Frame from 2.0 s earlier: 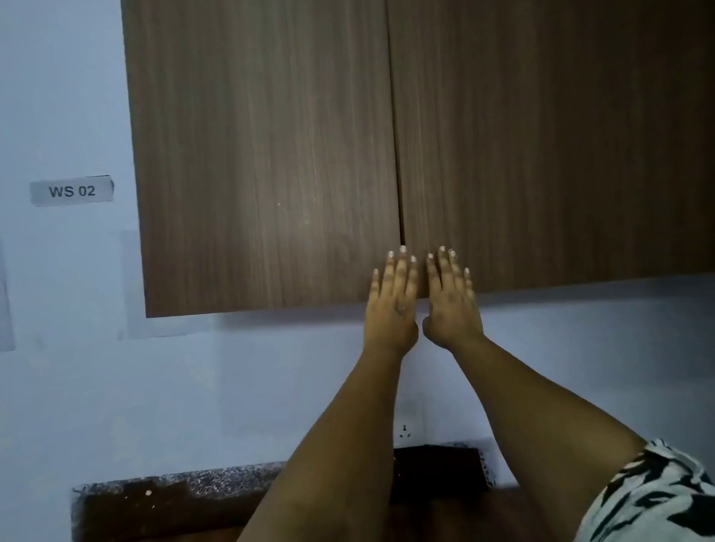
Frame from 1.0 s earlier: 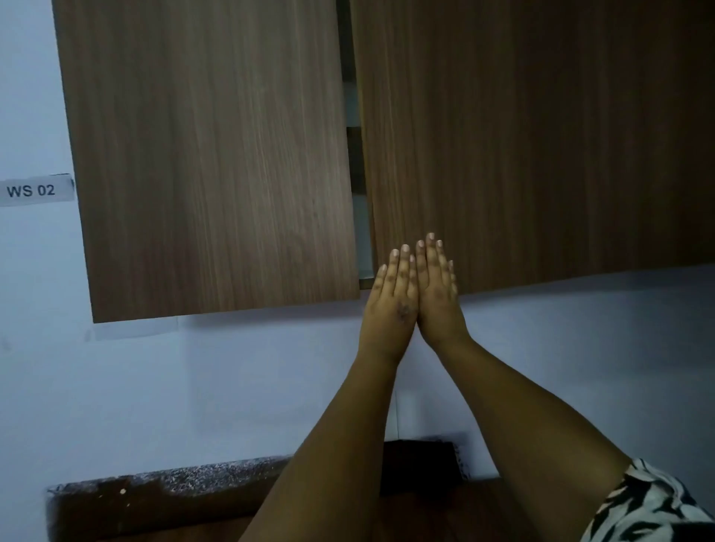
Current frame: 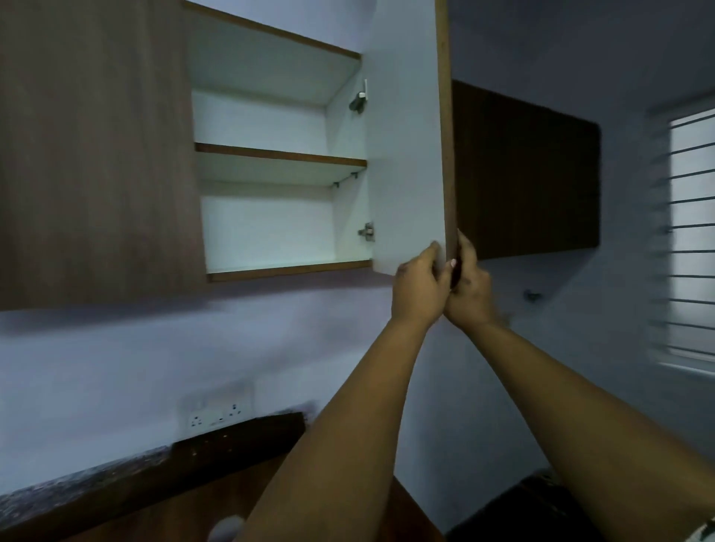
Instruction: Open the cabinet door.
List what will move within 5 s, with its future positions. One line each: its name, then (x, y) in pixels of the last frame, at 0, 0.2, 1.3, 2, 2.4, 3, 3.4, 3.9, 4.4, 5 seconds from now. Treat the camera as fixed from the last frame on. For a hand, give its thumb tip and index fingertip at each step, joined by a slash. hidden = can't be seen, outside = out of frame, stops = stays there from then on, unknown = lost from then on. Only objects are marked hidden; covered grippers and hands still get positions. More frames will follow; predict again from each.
wooden cabinet door: (411, 134) (436, 138) (402, 173) stops
wooden cabinet door: (95, 145) (95, 145) (95, 145) (95, 145) (48, 161) (36, 149) outside outside outside outside
left hand: (450, 257)/(440, 243) (491, 260)/(487, 221) (326, 284)/(320, 240) (168, 291)/(169, 252) (179, 287)/(173, 253) (171, 297)/(157, 255) (76, 311)/(55, 261) outside outside unknown
right hand: (436, 266)/(459, 228) (482, 266)/(498, 224) (352, 278)/(354, 247) (188, 272)/(204, 245) (187, 252)/(197, 247) (175, 255)/(191, 251) (74, 257)/(107, 246) outside unknown

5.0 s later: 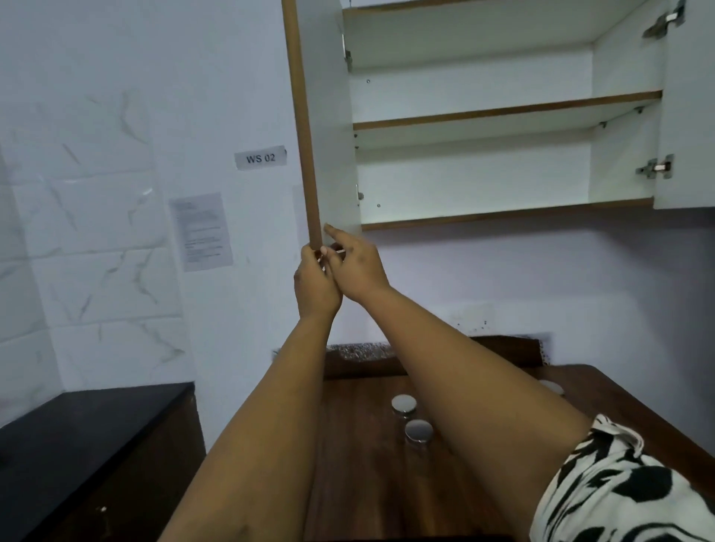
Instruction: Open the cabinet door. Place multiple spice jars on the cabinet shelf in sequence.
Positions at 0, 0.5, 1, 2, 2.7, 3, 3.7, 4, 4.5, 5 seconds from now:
wooden cabinet door: (324, 112) (328, 217) stops
glass cinnamon jar with silver lid: (418, 436) (418, 436) (418, 436) (418, 425) (421, 332) (421, 322) (420, 312) (416, 308) (414, 299) (407, 217)
left hand: (327, 251)/(327, 251) (417, 377)/(396, 361) (463, 448)/(444, 432) (403, 402)/(396, 396) (410, 337)/(415, 339) (428, 328)/(412, 317) (419, 316)/(407, 303) (427, 327)/(407, 296) (418, 318)/(404, 285) (410, 238)/(391, 209)
right hand: (328, 245)/(328, 225) (481, 368)/(487, 357) (511, 458)/(515, 449) (409, 416)/(405, 406) (418, 325)/(432, 327) (415, 312)/(425, 319) (423, 304)/(428, 300) (410, 322)/(423, 296) (409, 315)/(424, 281) (398, 234)/(423, 195)

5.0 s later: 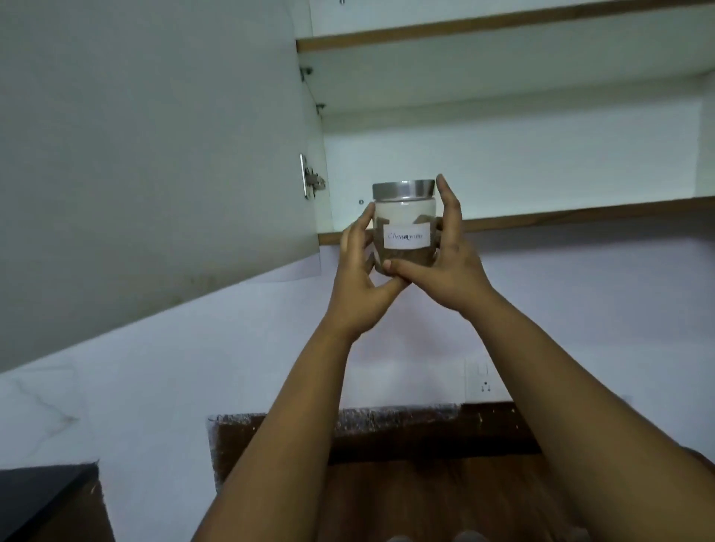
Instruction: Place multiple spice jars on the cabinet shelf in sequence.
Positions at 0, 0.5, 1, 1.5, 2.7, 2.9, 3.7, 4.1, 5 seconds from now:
glass cinnamon jar with silver lid: (404, 227) (384, 192) (346, 200) (345, 199) (352, 200) stops
glass cinnamon jar with silver lid: outside outside outside outside outside outside outside outside (456, 438)
left hand: (412, 271)/(372, 209) (385, 242)/(358, 237) (368, 254)/(357, 236) (369, 256)/(356, 230) (367, 261)/(357, 237) (368, 266)/(357, 242) outside/(339, 525) outside (467, 481)/(438, 432)
right hand: (386, 264)/(441, 177) (370, 220)/(410, 152) (338, 223)/(368, 166) (348, 225)/(365, 168) (363, 213)/(389, 172) (387, 217)/(404, 201) outside/(427, 502) outside/(391, 535) (440, 421)/(458, 426)

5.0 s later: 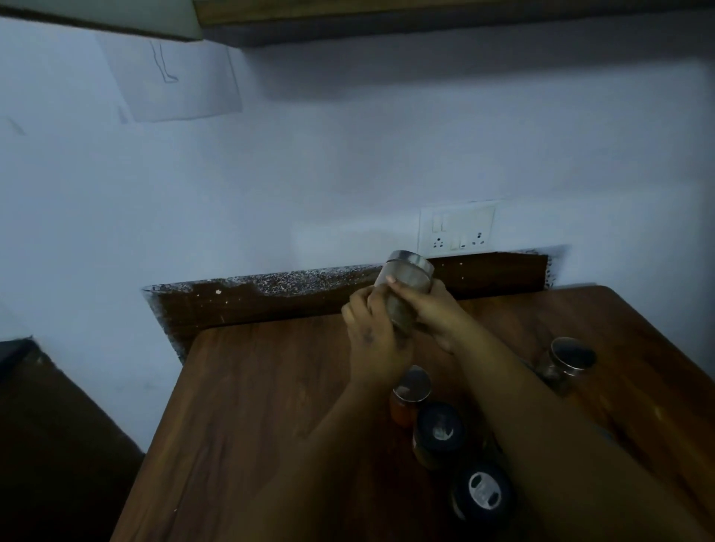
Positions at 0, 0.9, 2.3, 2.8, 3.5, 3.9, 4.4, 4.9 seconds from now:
glass cinnamon jar with silver lid: (402, 291) (481, 258) outside outside outside outside outside outside
left hand: (409, 329)/(383, 287) (491, 303)/(459, 256) outside outside/(365, 2) (368, 7)/(330, 10) (369, 2)/(331, 3) stops
right hand: (386, 275)/(406, 279) (471, 280)/(488, 231) outside outside outside outside outside outside

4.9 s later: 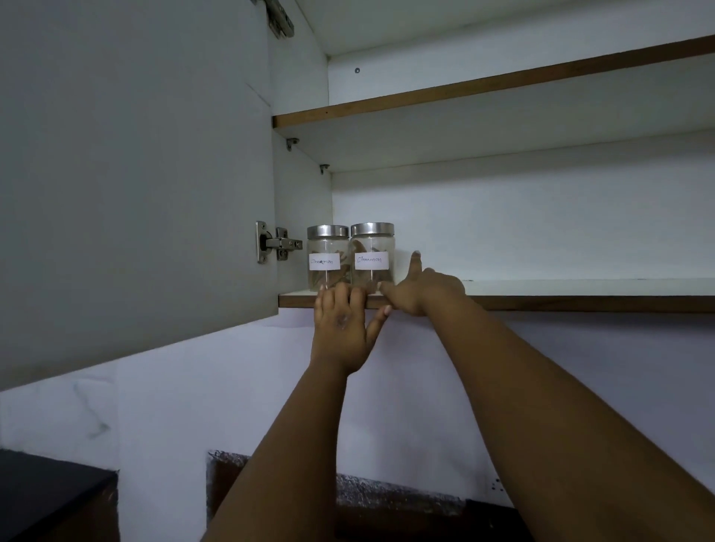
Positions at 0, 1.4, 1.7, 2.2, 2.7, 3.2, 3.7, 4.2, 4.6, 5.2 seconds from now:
garam masala jar with gray lid: hidden outside outside outside (428, 529) (419, 509) (406, 482) (409, 459) (407, 357) (427, 256)
left hand: (382, 304)/(363, 297) outside outside outside (430, 520)/(427, 494) (431, 534)/(413, 465) (423, 525)/(395, 436) (425, 503)/(392, 410) (424, 403)/(375, 314) (386, 301)/(368, 294)
right hand: (379, 280)/(415, 251) outside outside (420, 517)/(457, 510) (427, 479)/(472, 484) (454, 475)/(450, 466) (400, 510)/(454, 442) (405, 491)/(462, 413) (390, 388)/(469, 308) (413, 287)/(452, 244)

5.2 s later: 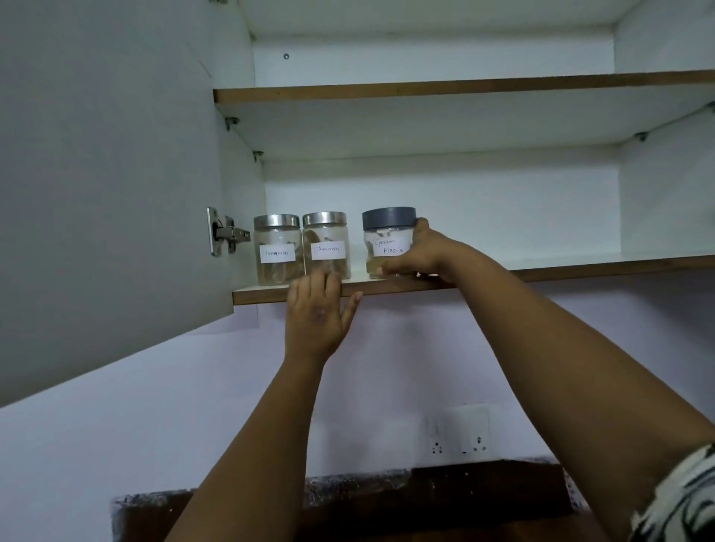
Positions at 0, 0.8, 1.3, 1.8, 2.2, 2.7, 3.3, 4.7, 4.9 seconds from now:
garam masala jar with gray lid: (390, 242) (374, 247) stops
orange spice jar with silver lid: outside outside outside outside outside outside outside outside (437, 528)
left hand: (354, 288)/(332, 284) (354, 289)/(333, 283) (354, 290)/(333, 282) (354, 289)/(332, 283) (355, 288)/(333, 286) (372, 344)/(357, 319) outside outside/(393, 524) outside/(416, 519)
right hand: (379, 273)/(405, 233) (365, 273)/(374, 261) (364, 277)/(376, 263) (367, 275)/(396, 250) (373, 264)/(414, 244) (407, 315)/(436, 276) outside (410, 521)/(410, 493) (419, 505)/(423, 483)

